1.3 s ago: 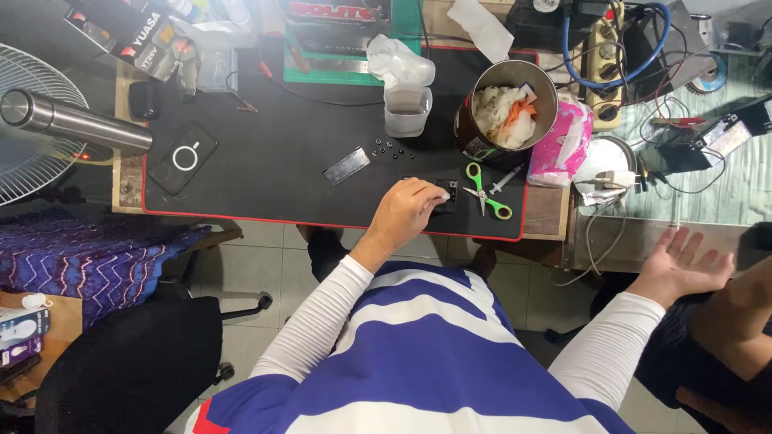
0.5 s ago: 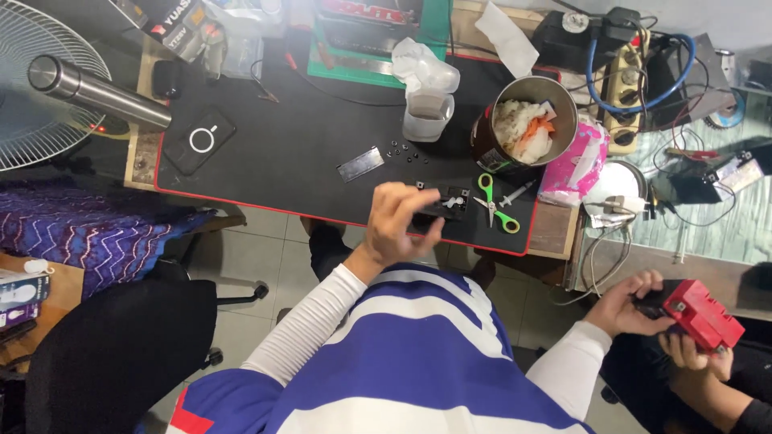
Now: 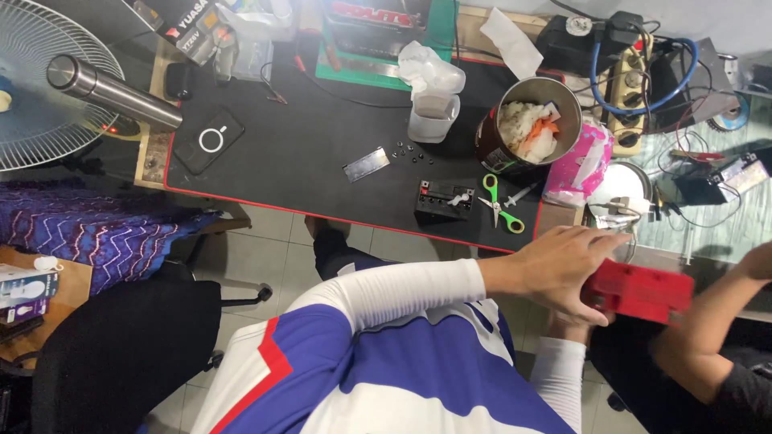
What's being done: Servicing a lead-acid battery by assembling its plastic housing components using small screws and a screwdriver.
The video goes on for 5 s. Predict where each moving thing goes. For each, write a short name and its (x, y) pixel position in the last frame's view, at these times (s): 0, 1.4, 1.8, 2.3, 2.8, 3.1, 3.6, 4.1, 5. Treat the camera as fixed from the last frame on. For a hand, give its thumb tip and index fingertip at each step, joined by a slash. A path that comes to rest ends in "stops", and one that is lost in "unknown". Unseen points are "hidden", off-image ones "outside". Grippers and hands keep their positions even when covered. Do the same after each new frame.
red-topped battery: (639, 293) (299, 111) stops
small twisted white tissue: (460, 199) (460, 199) (460, 199) (462, 210) hidden hidden hidden (468, 202) (569, 154)
left hand: (603, 325)/(628, 234) (300, 134)/(288, 105) (386, 127)/(383, 101) (459, 218)/(461, 208) (461, 209)/(457, 207) (464, 206)/(460, 207) (465, 208)/(465, 206) (432, 209)/(449, 195) (564, 132)/(562, 130)
right hand: (597, 314)/(578, 247) (453, 260)/(478, 275) (440, 219)/(444, 190) (455, 216)/(451, 209) (453, 212)/(453, 215) (454, 217)/(459, 220) (457, 213)/(459, 212) (458, 203)/(461, 206) (567, 130)/(580, 118)

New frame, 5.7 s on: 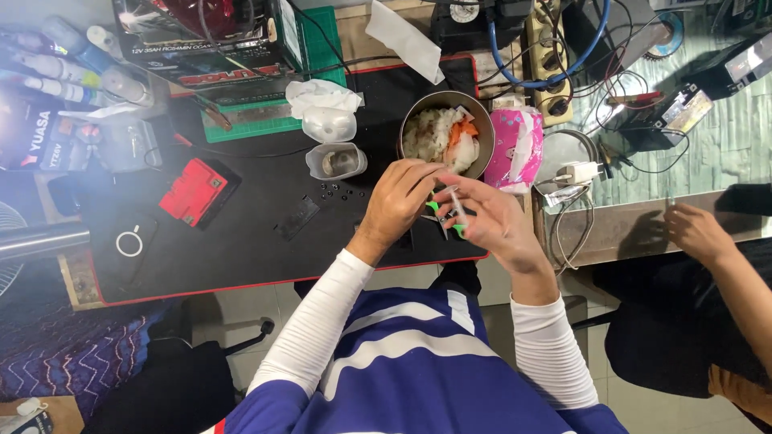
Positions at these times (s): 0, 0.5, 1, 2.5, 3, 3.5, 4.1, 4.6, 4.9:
small twisted white tissue: (457, 205) (453, 201) (448, 198) (450, 193) (453, 208) (458, 209) (460, 212) (455, 225) (446, 232)
left hand: (436, 177)/(442, 175) (433, 177)/(441, 167) (429, 179)/(441, 167) (446, 219)/(451, 206) (454, 234)/(460, 239) (456, 235)/(465, 239) (461, 237)/(461, 245) (453, 258)/(456, 265) (443, 260)/(449, 267)
right hand: (464, 235)/(443, 180) (446, 220)/(442, 182) (440, 209)/(440, 186) (456, 169)/(447, 179) (454, 169)/(445, 172) (461, 165)/(451, 171) (461, 178)/(446, 187) (460, 179)/(453, 181) (443, 203)/(430, 215)

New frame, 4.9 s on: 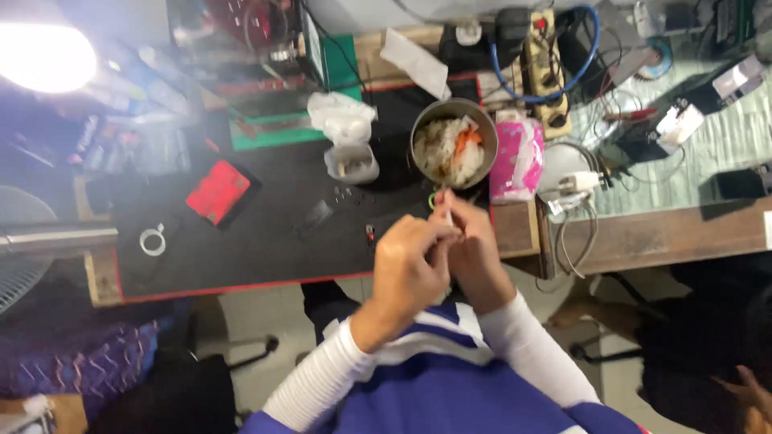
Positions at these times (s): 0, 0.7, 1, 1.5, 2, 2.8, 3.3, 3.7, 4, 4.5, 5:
left hand: (447, 236)/(452, 242) (377, 254)/(383, 248) (373, 251)/(377, 241) (369, 249)/(370, 239) (365, 252)/(368, 244) (365, 256)/(367, 248) (367, 257)/(370, 249) (368, 259)/(371, 252) (372, 258)/(373, 248) (370, 261)/(370, 253) (366, 263)/(369, 255)
right hand: (447, 198)/(435, 209) (383, 258)/(380, 261) (377, 252)/(376, 259) (375, 253)/(370, 259) (368, 255)/(368, 263) (372, 255)/(369, 259) (368, 261)/(365, 262) (365, 261)/(361, 263) (365, 259)/(371, 265) (366, 258)/(379, 264) (373, 255)/(376, 260)

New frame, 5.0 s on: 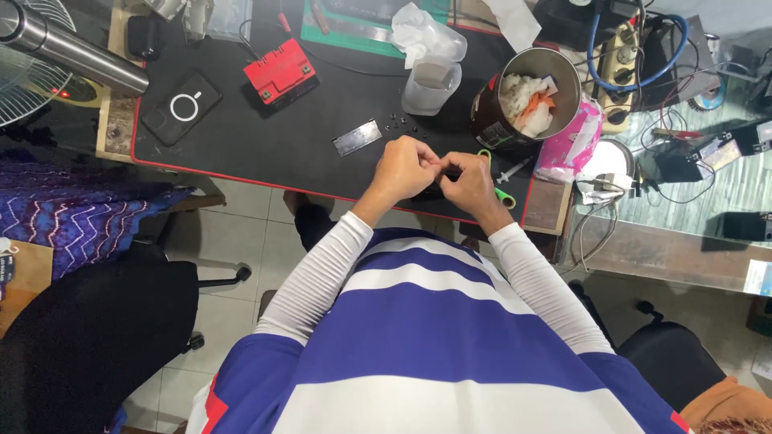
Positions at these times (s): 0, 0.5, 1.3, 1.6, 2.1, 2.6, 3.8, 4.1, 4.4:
left hand: (435, 172)/(439, 166) (448, 175)/(452, 169) (436, 169)/(439, 165) (442, 170)/(444, 164) (452, 177)/(455, 169) (453, 167)/(459, 164) (447, 174)/(457, 173) (452, 174)/(458, 171) (435, 173)/(445, 176)

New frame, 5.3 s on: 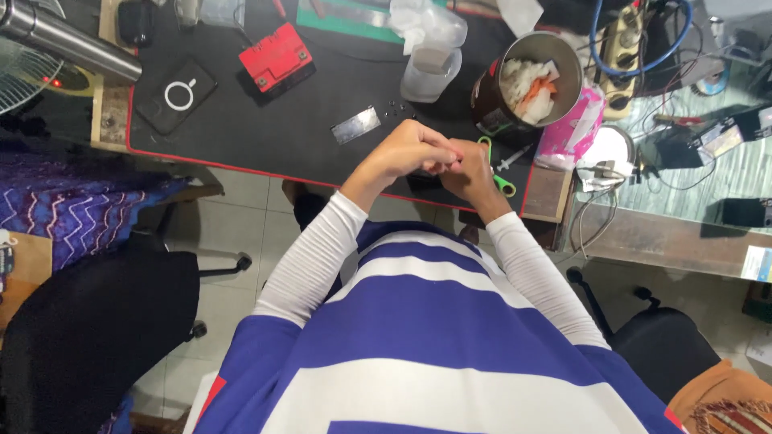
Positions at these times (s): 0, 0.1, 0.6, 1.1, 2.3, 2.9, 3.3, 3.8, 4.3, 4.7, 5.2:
left hand: (453, 162)/(461, 157) (453, 167)/(460, 160) (449, 161)/(451, 161) (454, 158)/(458, 163) (458, 156)/(462, 164) (458, 153)/(459, 166) (485, 155)/(487, 172) (480, 153)/(480, 169) (480, 152)/(482, 166) (470, 152)/(475, 164) (466, 157)/(472, 169)
right hand: (436, 159)/(450, 165) (442, 162)/(452, 166) (437, 161)/(448, 167) (440, 162)/(448, 168) (433, 160)/(451, 167) (432, 168)/(437, 170) (469, 160)/(479, 174) (452, 158)/(462, 172) (459, 159)/(456, 167) (453, 159)/(450, 168) (457, 164)/(452, 174)

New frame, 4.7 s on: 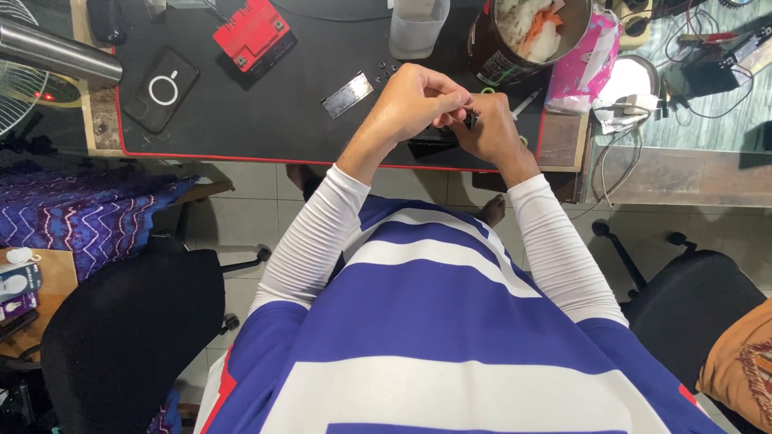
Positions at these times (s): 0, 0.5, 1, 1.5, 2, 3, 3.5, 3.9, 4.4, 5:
left hand: (463, 99)/(470, 112) (460, 106)/(469, 119) (449, 111)/(452, 115) (443, 113)/(447, 121) (464, 110)/(465, 119) (453, 110)/(456, 112) (455, 105)/(456, 106) stops
right hand: (449, 114)/(447, 124) (455, 119)/(450, 131) (441, 119)/(452, 127) (444, 120)/(446, 123) (450, 117)/(474, 129) (446, 127)/(445, 128) (452, 116)/(444, 123) (449, 123)/(451, 128) (445, 122)/(457, 128) (441, 121)/(446, 122)

